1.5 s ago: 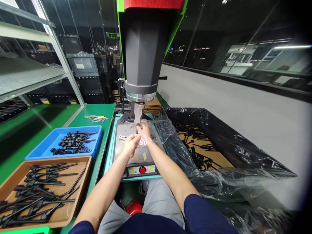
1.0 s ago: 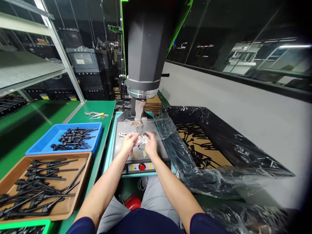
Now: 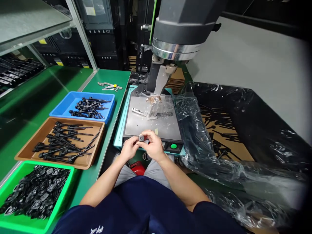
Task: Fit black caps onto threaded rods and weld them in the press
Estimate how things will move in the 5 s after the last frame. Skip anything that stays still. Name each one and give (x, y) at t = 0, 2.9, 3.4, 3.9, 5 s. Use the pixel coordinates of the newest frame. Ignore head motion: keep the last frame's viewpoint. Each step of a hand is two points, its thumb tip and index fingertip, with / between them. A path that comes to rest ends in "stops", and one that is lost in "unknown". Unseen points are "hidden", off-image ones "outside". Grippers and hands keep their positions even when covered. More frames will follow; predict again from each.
black threaded rod: hidden hidden (176, 149) (151, 151) (149, 145)
black cap: hidden (92, 162) (139, 136) (143, 139) (146, 138)
left hand: (141, 143)/(143, 142) (94, 166)/(92, 167) (140, 139)/(138, 134) (142, 142)/(142, 137) (146, 146)/(146, 137)

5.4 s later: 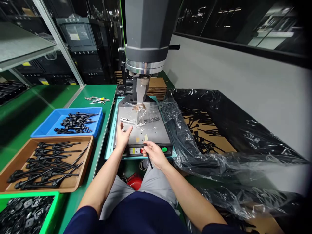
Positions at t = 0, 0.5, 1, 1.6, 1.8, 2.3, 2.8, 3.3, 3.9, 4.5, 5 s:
black threaded rod: (148, 156) (140, 129) (142, 112) (139, 108) (139, 108) (139, 112) stops
black cap: (144, 146) (137, 127) (143, 111) (141, 107) (141, 107) (141, 107) (141, 107) (141, 107) hidden hidden hidden
left hand: (132, 127)/(124, 121) (140, 118)/(134, 111) (139, 117)/(130, 111) (138, 117)/(129, 110) (139, 117)/(129, 110) (138, 118)/(129, 111) (141, 121)/(134, 117) (119, 145)/(111, 139) (121, 150)/(115, 143) (122, 151)/(115, 143) (135, 125)/(128, 120)
right hand: (144, 146)/(143, 143) (134, 130)/(133, 128) (141, 109)/(142, 105) (140, 106)/(140, 106) (139, 107)/(140, 105) (146, 114)/(149, 108) (148, 121)/(148, 118) (165, 142)/(166, 138) (165, 149)/(171, 142) (165, 149)/(171, 142) (163, 139)/(163, 136)

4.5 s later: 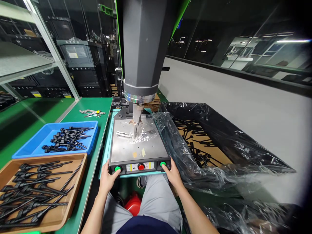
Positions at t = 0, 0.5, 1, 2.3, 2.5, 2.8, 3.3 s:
black threaded rod: (136, 129) (136, 129) (136, 129) (138, 160) (135, 159) (133, 161) (130, 161)
black cap: hidden hidden hidden (141, 151) (139, 150) (135, 154) (129, 155)
left hand: (118, 169)/(110, 160) (132, 140)/(125, 134) (138, 137)/(135, 136) (135, 169)/(135, 164) (131, 172)/(133, 168) (132, 171)/(133, 169) (133, 172)/(133, 173)
right hand: (163, 164)/(169, 155) (161, 153)/(160, 150) (140, 141)/(138, 135) (142, 155)/(139, 149) (139, 154)/(138, 149) (131, 159)/(137, 152) (123, 161)/(128, 153)

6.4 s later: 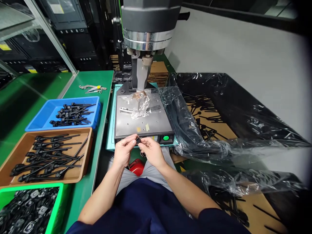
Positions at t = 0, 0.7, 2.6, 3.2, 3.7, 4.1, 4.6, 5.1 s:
black threaded rod: (141, 146) (144, 142) (141, 95) (140, 98) stops
black cap: (137, 139) (142, 137) (141, 92) stops
left hand: (136, 141)/(135, 137) (142, 143)/(141, 135) (142, 107)/(134, 101) (144, 110)/(135, 103) (139, 100)/(135, 102) (139, 96)/(135, 100) (141, 103)/(138, 105) (140, 103)/(137, 105)
right hand: (139, 144)/(139, 142) (142, 141)/(141, 137) (140, 93)/(140, 92) (147, 93)/(147, 92) (169, 94)/(158, 91) (163, 104)/(157, 101) (157, 108)/(160, 108) (160, 109)/(159, 111)

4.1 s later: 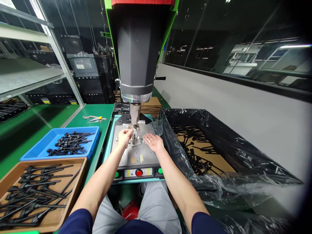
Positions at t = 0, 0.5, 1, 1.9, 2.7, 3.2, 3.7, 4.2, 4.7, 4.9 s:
black cap: (135, 127) (135, 127) (135, 127) (135, 127) (135, 127) (135, 127) (135, 127) (135, 127) (137, 126) (140, 133)
left hand: (134, 129)/(130, 132) (135, 135)/(133, 136) (134, 134)/(132, 136) (115, 172)/(109, 164) (116, 173)/(108, 165) (116, 173)/(109, 165) (113, 166)/(105, 161) (141, 136)/(138, 138) (141, 133)/(131, 125) (137, 133)/(129, 126)
right hand: (156, 135)/(150, 133) (150, 140)/(153, 139) (153, 140)/(152, 142) (161, 170)/(169, 162) (161, 172)/(169, 162) (160, 172)/(169, 163) (163, 168)/(166, 162) (136, 148)/(133, 147) (134, 125)/(134, 123) (137, 134)/(137, 133)

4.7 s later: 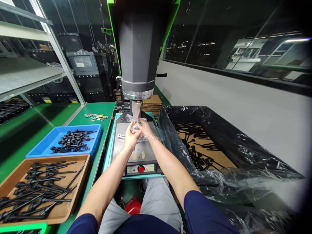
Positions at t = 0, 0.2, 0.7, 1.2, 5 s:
black threaded rod: (138, 126) (142, 132) (136, 154) (121, 157) hidden
black cap: (138, 124) (142, 130) (138, 148) (121, 156) hidden
left hand: (143, 130)/(132, 122) (139, 130)/(130, 123) (127, 147)/(124, 143) (123, 159)/(125, 157) (139, 167)/(137, 163)
right hand: (136, 123)/(135, 121) (139, 131)/(139, 130) (139, 150)/(137, 146) (119, 162)/(119, 153) unknown

